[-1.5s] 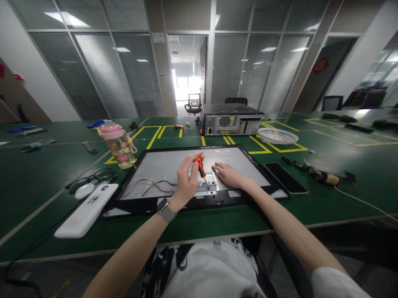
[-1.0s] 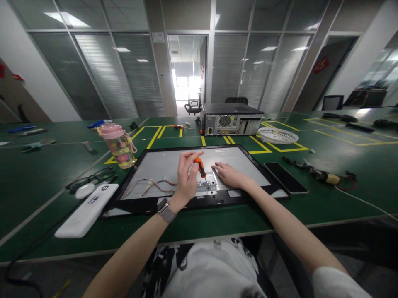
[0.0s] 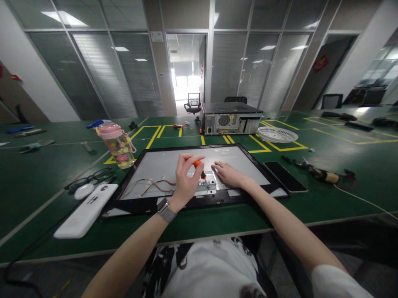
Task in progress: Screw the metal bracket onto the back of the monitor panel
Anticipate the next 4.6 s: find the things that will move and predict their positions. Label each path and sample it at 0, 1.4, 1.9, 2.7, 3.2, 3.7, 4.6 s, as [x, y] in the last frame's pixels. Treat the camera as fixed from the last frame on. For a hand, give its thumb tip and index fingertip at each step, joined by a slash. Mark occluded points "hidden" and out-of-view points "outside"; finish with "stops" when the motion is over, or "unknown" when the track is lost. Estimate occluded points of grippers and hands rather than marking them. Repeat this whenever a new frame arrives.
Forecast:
orange and black screwdriver: [200, 170] [203, 168] [202, 168] [203, 168] [200, 165] [203, 167] [181, 160]
left hand: [200, 163]/[204, 157] [203, 165]/[206, 155] [201, 164]/[204, 155] [205, 167]/[207, 156] [206, 166]/[202, 156] [205, 167]/[207, 157] [185, 151]/[179, 145]
right hand: [216, 172]/[210, 167] [216, 172]/[210, 167] [216, 172]/[210, 167] [216, 172]/[210, 167] [216, 172]/[211, 167] [216, 172]/[210, 167] [212, 173]/[211, 175]

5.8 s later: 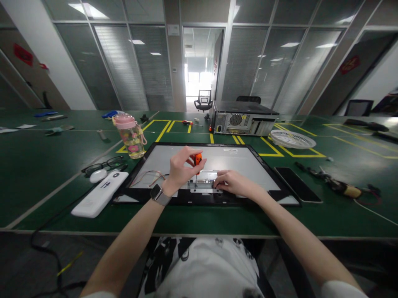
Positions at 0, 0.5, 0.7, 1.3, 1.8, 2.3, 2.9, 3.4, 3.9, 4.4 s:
left hand: [204, 159]/[202, 154] [203, 160]/[203, 156] [203, 160]/[202, 155] [203, 160]/[202, 155] [204, 159]/[202, 155] [197, 156]/[202, 153] [196, 151]/[202, 152] [199, 152]/[204, 149] [201, 152]/[204, 149] [196, 150]/[202, 147]
right hand: [217, 186]/[213, 190] [216, 178]/[215, 180] [215, 181]/[212, 183] [215, 186]/[213, 190] [216, 186]/[216, 191] [219, 187]/[215, 191] [214, 183]/[219, 189] [219, 172]/[214, 167] stops

